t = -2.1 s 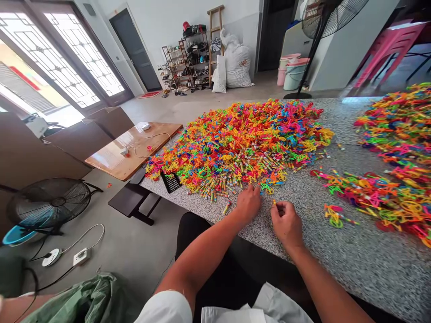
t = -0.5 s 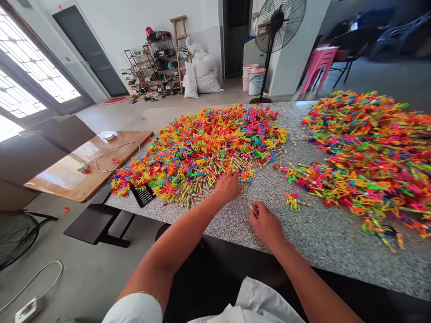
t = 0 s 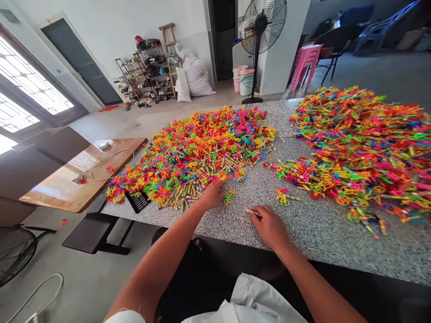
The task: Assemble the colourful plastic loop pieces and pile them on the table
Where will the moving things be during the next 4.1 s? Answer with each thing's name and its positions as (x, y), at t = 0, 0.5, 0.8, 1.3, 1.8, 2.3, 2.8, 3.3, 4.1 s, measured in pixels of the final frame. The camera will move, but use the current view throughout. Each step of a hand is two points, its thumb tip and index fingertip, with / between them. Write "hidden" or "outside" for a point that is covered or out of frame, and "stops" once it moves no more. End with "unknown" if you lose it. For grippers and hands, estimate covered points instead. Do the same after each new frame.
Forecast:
green and yellow plastic loops: (229, 196) (233, 196) (242, 208) (243, 211) (241, 216) (250, 217) (245, 212) (244, 215) hidden
left hand: (224, 195)/(227, 184) (234, 201)/(231, 201) (242, 209)/(241, 208) (242, 207)/(240, 211) (242, 212)/(241, 215) (250, 214)/(248, 217) (247, 207)/(244, 214) (245, 208)/(242, 215) (242, 184)/(245, 174)

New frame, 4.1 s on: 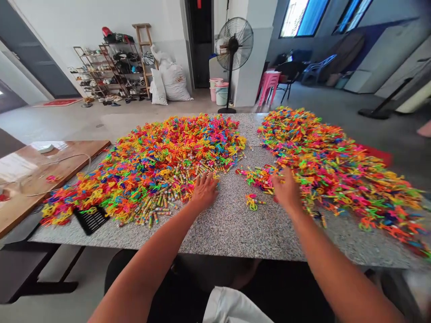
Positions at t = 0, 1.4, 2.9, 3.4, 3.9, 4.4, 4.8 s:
blue and orange plastic loops: hidden hidden (183, 211) (191, 211) (195, 212) (202, 213) (232, 194)
patterned stick: hidden hidden hidden (198, 208) (200, 213) (211, 216) (239, 193)
left hand: (216, 192)/(218, 181) (211, 195)/(215, 192) (188, 212)/(184, 211) (192, 212)/(190, 209) (193, 215)/(194, 209) (202, 215)/(200, 207) (212, 200)/(211, 193)

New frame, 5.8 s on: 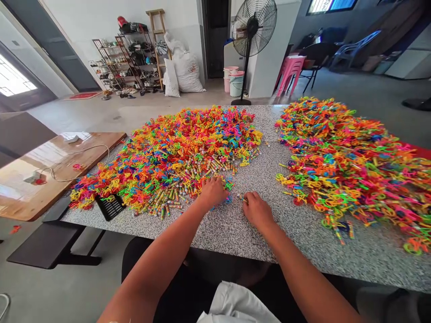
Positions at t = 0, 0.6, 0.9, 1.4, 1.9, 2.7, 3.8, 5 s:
green, pink and blue plastic loops: (227, 191) (233, 196) (231, 200) (228, 208) (226, 209) (235, 207) hidden hidden
patterned stick: (241, 197) (242, 187) (236, 190) (234, 195) (234, 203) (246, 207) hidden hidden
patterned stick: hidden hidden hidden hidden hidden hidden (239, 174) (249, 177)
left hand: (227, 192)/(224, 184) (228, 187)/(229, 186) (226, 194)/(225, 185) (224, 203)/(224, 205) (228, 206)/(232, 207) (233, 210)/(232, 210) (215, 192)/(210, 191) (214, 194)/(210, 195)
right hand: (246, 202)/(245, 200) (242, 192)/(244, 190) (234, 192)/(236, 192) (238, 193)/(237, 194) (235, 200)/(234, 201) (245, 207)/(243, 206) (240, 178)/(242, 178) (247, 179)/(247, 180)

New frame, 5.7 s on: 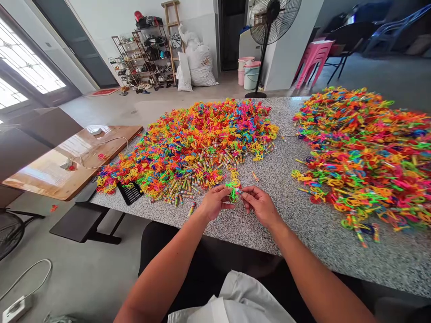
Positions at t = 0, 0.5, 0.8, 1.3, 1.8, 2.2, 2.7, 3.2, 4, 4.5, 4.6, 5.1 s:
green plastic loops: (234, 188) (235, 193) (260, 183) (301, 175) hidden hidden hidden hidden hidden hidden hidden hidden
patterned stick: (241, 191) (243, 193) (270, 187) hidden hidden hidden hidden hidden hidden hidden hidden hidden
patterned stick: (255, 176) (255, 176) (255, 176) (252, 174) (242, 189) (243, 185) (243, 187) (248, 191) hidden hidden hidden hidden
yellow and orange plastic loops: hidden hidden hidden hidden (223, 165) (233, 180) (234, 184) (239, 187) hidden hidden hidden hidden
pink and blue plastic loops: (242, 189) (242, 189) (242, 189) (242, 189) (242, 189) hidden hidden hidden (246, 192) (231, 192) (228, 192) (226, 193)
patterned stick: hidden hidden hidden hidden hidden hidden hidden hidden hidden hidden (238, 160) (236, 192)
left hand: (234, 189)/(231, 193) (238, 192)/(232, 199) (240, 188)/(242, 190) (237, 178)/(237, 173) (228, 165)/(224, 168) (236, 180)/(231, 184) (236, 184)/(231, 188) (240, 187)/(237, 190) (242, 190)/(240, 188) (229, 197)/(232, 189) (227, 195)/(227, 190) (230, 194)/(225, 192)
right hand: (242, 194)/(242, 193) (243, 199)/(243, 197) (269, 187)/(270, 187) (250, 175)/(251, 176) (247, 189)/(249, 189) (245, 185)/(248, 185) (246, 189)/(248, 189) (250, 193)/(251, 192) (296, 166)/(295, 166) (236, 161)/(236, 159) (235, 163)/(236, 161) (238, 193)/(237, 191)

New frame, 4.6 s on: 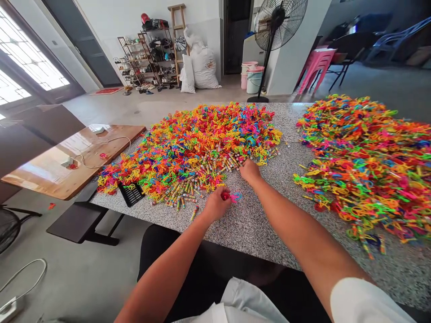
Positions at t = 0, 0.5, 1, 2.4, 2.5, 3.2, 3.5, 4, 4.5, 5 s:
pink and blue plastic loops: (233, 197) (233, 200) (233, 209) hidden hidden hidden hidden hidden hidden hidden
patterned stick: (242, 164) (241, 198) (244, 203) hidden hidden hidden hidden hidden hidden hidden
green and orange plastic loops: hidden hidden hidden (220, 186) (222, 188) (232, 191) (233, 196) (234, 202) (235, 201) (237, 204)
patterned stick: hidden hidden hidden hidden (232, 172) (241, 192) (242, 196) (245, 203) (244, 202) (248, 208)
left hand: (231, 200)/(231, 195) (235, 200)/(229, 197) (237, 208)/(231, 206) (216, 185)/(213, 179) (221, 189)/(217, 183) (235, 194)/(230, 195) (236, 197)/(233, 199) (233, 203)/(231, 207) (238, 201)/(233, 205) (234, 206)/(232, 210)
right hand: (238, 167)/(239, 166) (243, 199)/(242, 197) (243, 205)/(245, 205) (228, 175)/(225, 172) (232, 177)/(230, 174) (243, 193)/(240, 191) (243, 198)/(241, 195) (243, 204)/(239, 202) (246, 202)/(242, 198) (244, 209)/(240, 204)

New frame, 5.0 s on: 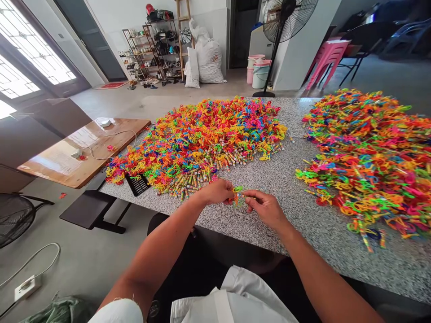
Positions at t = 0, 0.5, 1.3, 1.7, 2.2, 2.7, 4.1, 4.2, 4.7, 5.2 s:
dark blue and orange plastic loops: (217, 194) (217, 194) (217, 194) (217, 194) (217, 194) (222, 202) (224, 203) (225, 205) (278, 166) (292, 161)
patterned stick: hidden hidden (226, 164) (240, 183) (234, 195) (236, 191) (235, 205) (235, 208) (284, 174) hidden
left hand: (235, 197)/(234, 200) (237, 198)/(236, 198) (217, 179)/(217, 178) (164, 166)/(164, 168) (195, 181)/(193, 180) (221, 205)/(222, 204) (227, 203)/(224, 193) (227, 203)/(225, 193) (214, 180)/(214, 178) (215, 186)/(214, 177)
right hand: (245, 199)/(241, 195) (252, 203)/(248, 200) (226, 168)/(227, 169) (236, 185)/(237, 188) (232, 196)/(231, 196) (235, 194)/(233, 191) (231, 208)/(229, 204) (232, 209)/(229, 206) (285, 171)/(284, 170) (217, 181)/(221, 181)

